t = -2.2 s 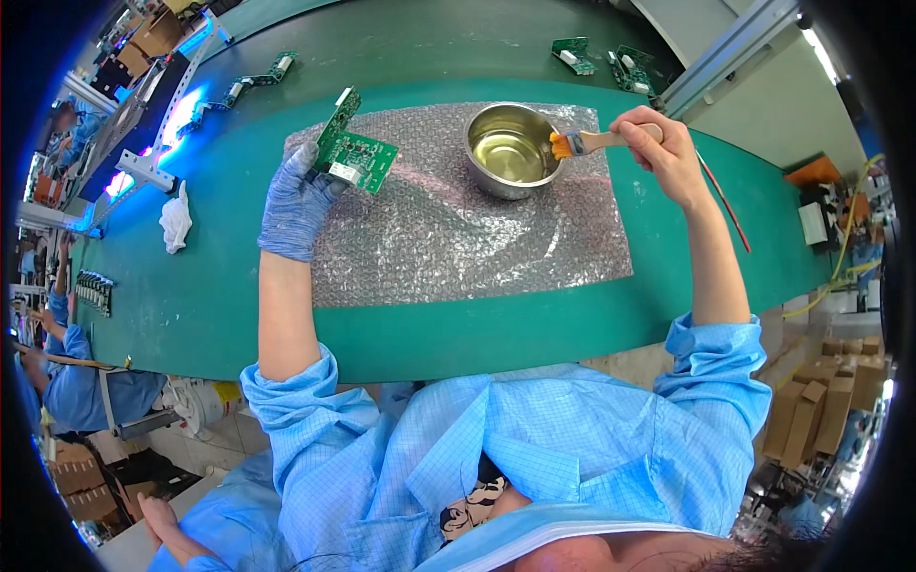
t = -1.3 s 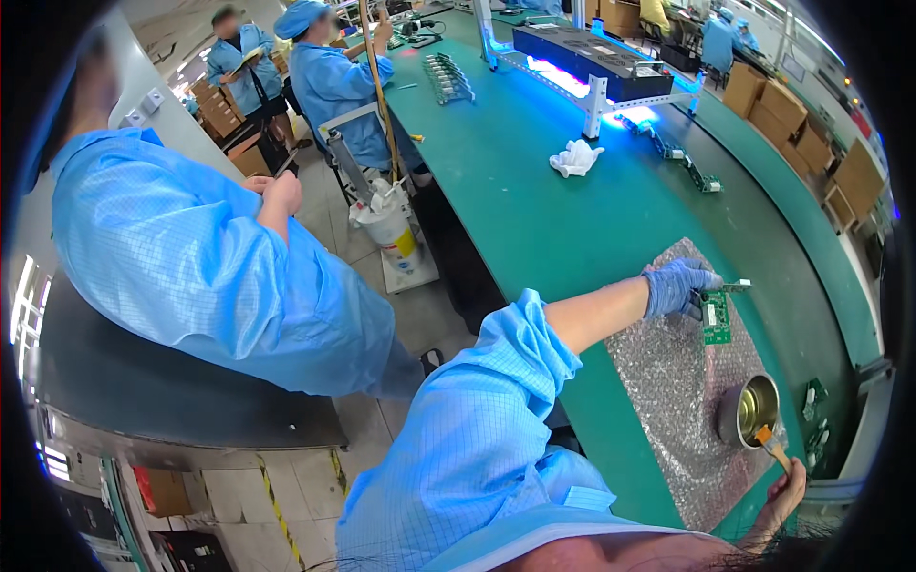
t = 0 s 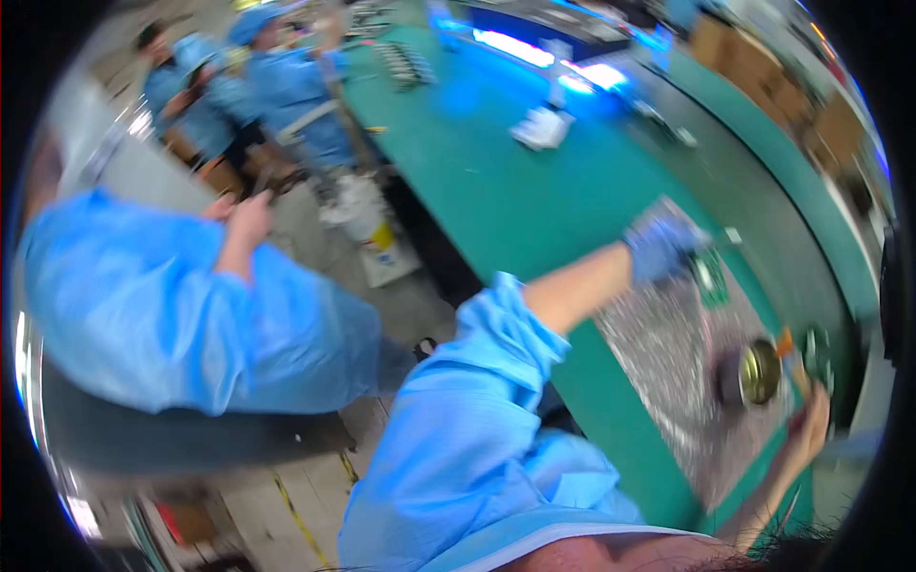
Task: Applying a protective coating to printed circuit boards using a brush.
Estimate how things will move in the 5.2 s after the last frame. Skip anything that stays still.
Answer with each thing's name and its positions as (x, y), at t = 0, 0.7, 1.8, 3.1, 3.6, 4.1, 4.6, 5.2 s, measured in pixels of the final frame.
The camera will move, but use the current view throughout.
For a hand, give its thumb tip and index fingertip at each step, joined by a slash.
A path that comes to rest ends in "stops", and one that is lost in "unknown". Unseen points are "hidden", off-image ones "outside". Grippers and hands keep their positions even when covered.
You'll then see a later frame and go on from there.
wooden brush with orange bristles: (796, 366) (738, 302) (734, 299) (751, 313) (759, 336) (792, 418) (794, 420) hidden
green L-shaped circuit board: (710, 275) (697, 299) (705, 297) (713, 262) (710, 237) (687, 149) (674, 134) (674, 134)
left hand: (698, 239)/(696, 242) (696, 254)/(697, 256) (700, 253)/(700, 252) (696, 241)/(693, 232) (693, 213)/(691, 208) (670, 142)/(662, 140) (577, 153)/(570, 147) (578, 159)/(570, 153)
right hand: (815, 395)/(812, 380) (755, 324)/(751, 311) (745, 309)/(742, 301) (769, 324)/(758, 320) (783, 354)/(774, 349) (800, 447)/(798, 436) (790, 446)/(794, 433) (791, 437)/(783, 445)

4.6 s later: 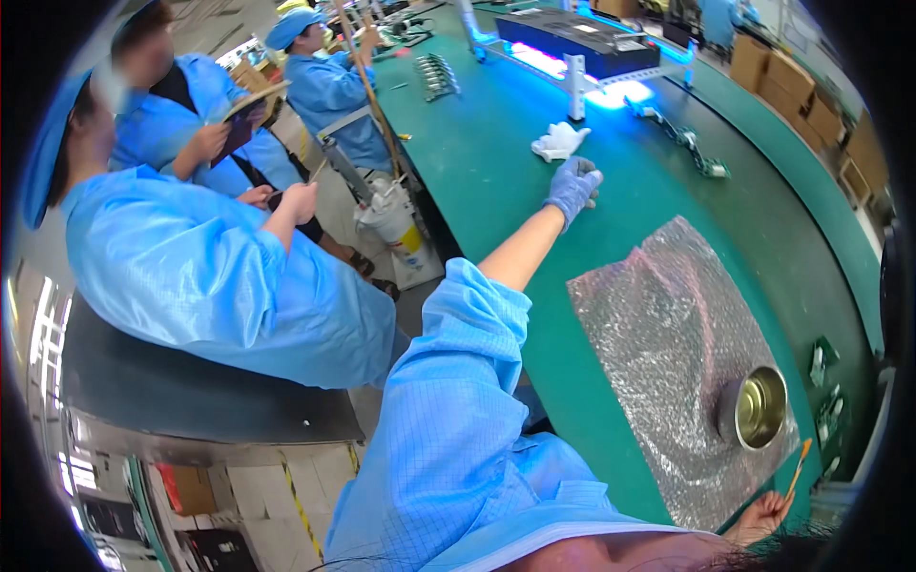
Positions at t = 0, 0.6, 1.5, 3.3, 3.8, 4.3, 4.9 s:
left hand: (603, 176)/(597, 170) (603, 182)/(597, 176) (609, 189)/(604, 184) (605, 193)/(600, 188) (605, 193)/(600, 188) (601, 186)/(597, 180) (606, 173)/(600, 168)
right hand: (787, 503)/(794, 490) (790, 494)/(779, 501) (792, 506)/(782, 511) (792, 508)/(781, 515) unknown

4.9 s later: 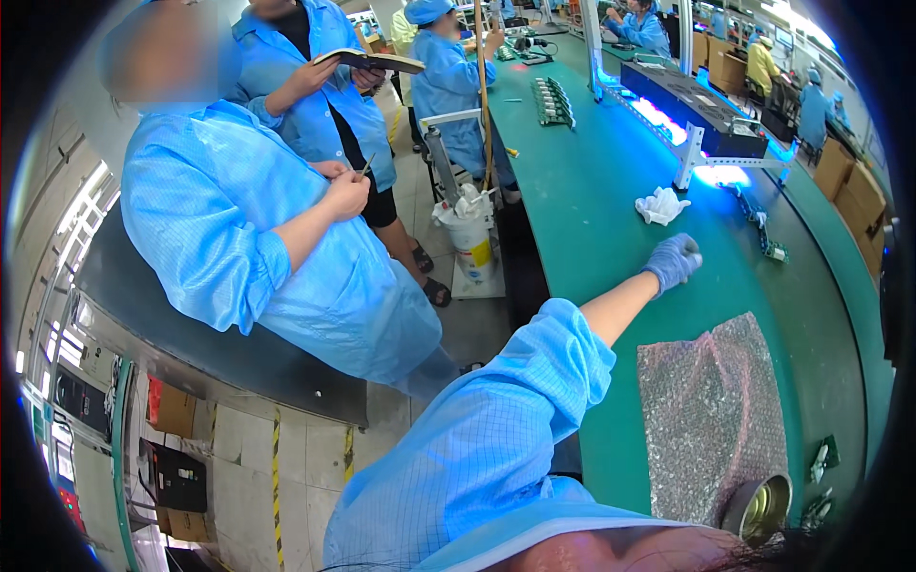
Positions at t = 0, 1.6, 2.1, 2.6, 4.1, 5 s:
left hand: (696, 257)/(692, 248) (714, 269)/(711, 261) (711, 258)/(707, 252) (692, 244)/(688, 239) (699, 276)/(695, 269) (699, 277)/(695, 268)

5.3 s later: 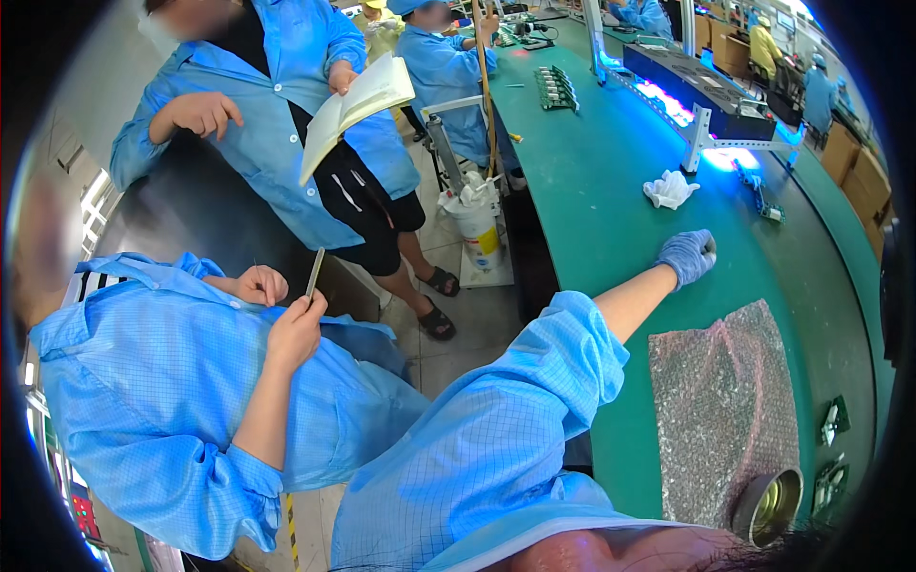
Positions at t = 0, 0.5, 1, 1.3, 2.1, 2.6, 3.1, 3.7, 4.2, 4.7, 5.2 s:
wooden brush with orange bristles: hidden outside outside outside (781, 559) (775, 538) (784, 556) (795, 474) (790, 452) (783, 474) (775, 483)
green L-shaped circuit board: (833, 419) (833, 419) (833, 419) (833, 419) (818, 362) (776, 373) (779, 388) (753, 429) (753, 434) (761, 427) (762, 420)
left hand: (711, 259)/(707, 251) (707, 255)/(705, 246) (739, 257)/(733, 240) (826, 349)/(834, 326) (817, 324)/(815, 327) (776, 337)/(779, 346) (779, 348)/(784, 354) (775, 379)/(775, 387) (775, 395)/(775, 395) (776, 393)/(779, 391) (775, 390)/(780, 388)

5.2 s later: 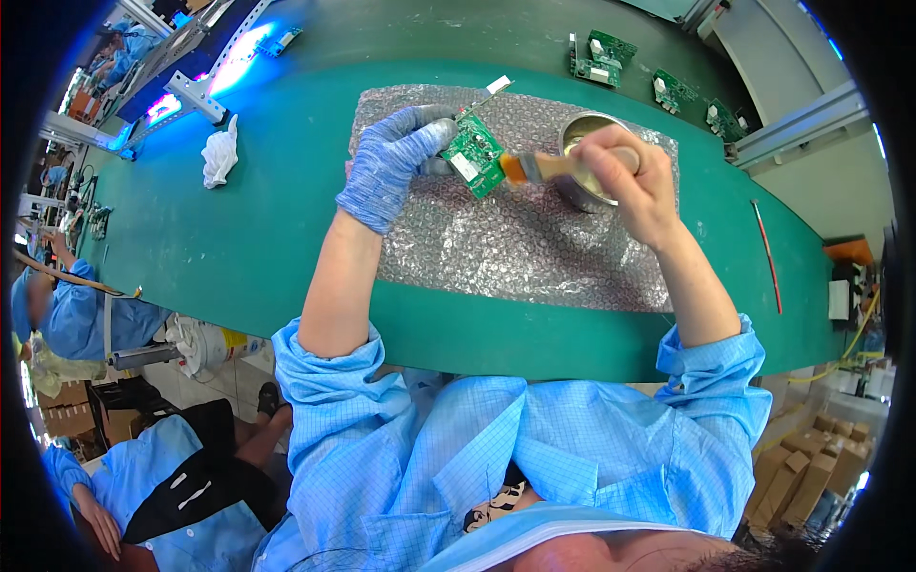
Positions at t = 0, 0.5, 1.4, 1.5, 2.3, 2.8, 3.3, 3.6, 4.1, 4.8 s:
wooden brush with orange bristles: (561, 166) (557, 156) (619, 141) (635, 142) (706, 185) (652, 168) (662, 167) (699, 177) (570, 144) (567, 187)
green L-shaped circuit board: (474, 153) (471, 137) (436, 82) (425, 74) (296, 39) stops
green L-shaped circuit board: (594, 69) (594, 69) (594, 69) (594, 69) (579, 70) (515, 58) (462, 127) (474, 133) (495, 174) (484, 155)
left hand: (442, 127)/(450, 116) (438, 122)/(440, 108) (404, 76)/(398, 74) (396, 66)/(389, 66) (563, 55)/(535, 46) (483, 43)/(478, 48) (407, 107)/(417, 109) (414, 106)/(428, 110) (447, 131)/(457, 129) (445, 130)/(447, 124)
right hand: (584, 156)/(573, 157) (597, 143)/(580, 147) (653, 144)/(635, 142) (674, 149)/(657, 145) (739, 200)/(726, 193) (683, 164)/(669, 166) (687, 160)/(674, 162) (724, 168)/(713, 171) (616, 156)/(598, 144) (596, 176)/(583, 172)

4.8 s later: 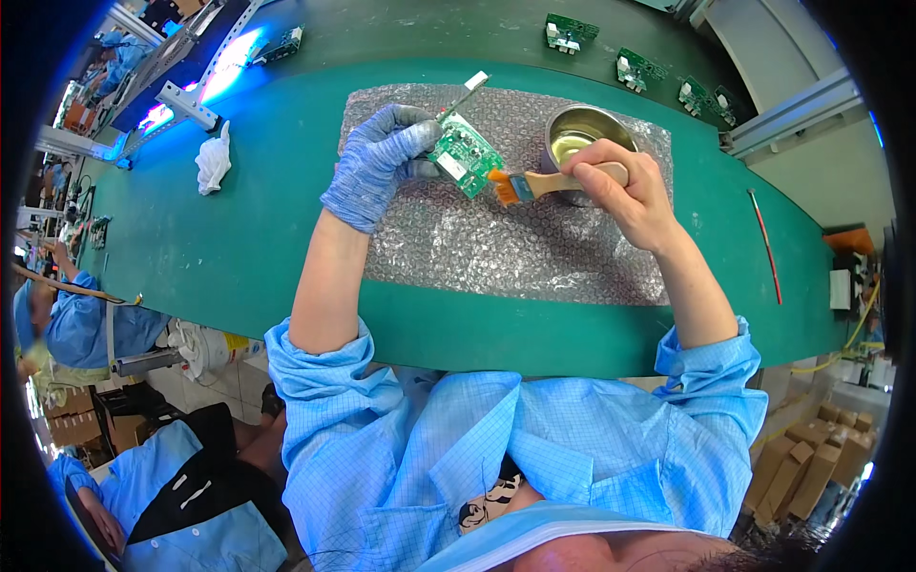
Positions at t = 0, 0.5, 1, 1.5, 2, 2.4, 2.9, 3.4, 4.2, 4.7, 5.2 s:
wooden brush with orange bristles: (551, 182) (516, 170) (544, 163) (533, 154) (644, 130) (699, 168) (698, 180) (653, 161) (688, 165) (556, 137) (534, 132)
green L-shaped circuit board: (464, 153) (464, 156) (466, 156) (454, 119) (405, 69) (336, 41) (313, 49) stops
green L-shaped circuit board: (568, 34) (568, 34) (568, 34) (568, 34) (568, 34) (568, 34) (559, 28) (511, 30) (482, 121) (485, 169) (476, 182)
left hand: (427, 129)/(431, 123) (435, 131)/(435, 124) (433, 133)/(435, 119) (421, 117)/(416, 107) (373, 58)/(368, 60) (350, 43)/(344, 41) (540, 25)/(529, 5) (456, 20)/(454, 24) (403, 108)/(425, 103) (429, 126)/(449, 120) (437, 133)/(456, 127)
right hand: (579, 169)/(567, 166) (542, 166)/(535, 161) (577, 148)/(562, 150) (561, 140)/(551, 144) (695, 146)/(680, 138) (734, 189)/(723, 180) (732, 195)/(720, 188) (693, 165)/(680, 161) (713, 158)/(701, 160) (600, 147)/(581, 134) (579, 139)/(562, 128)

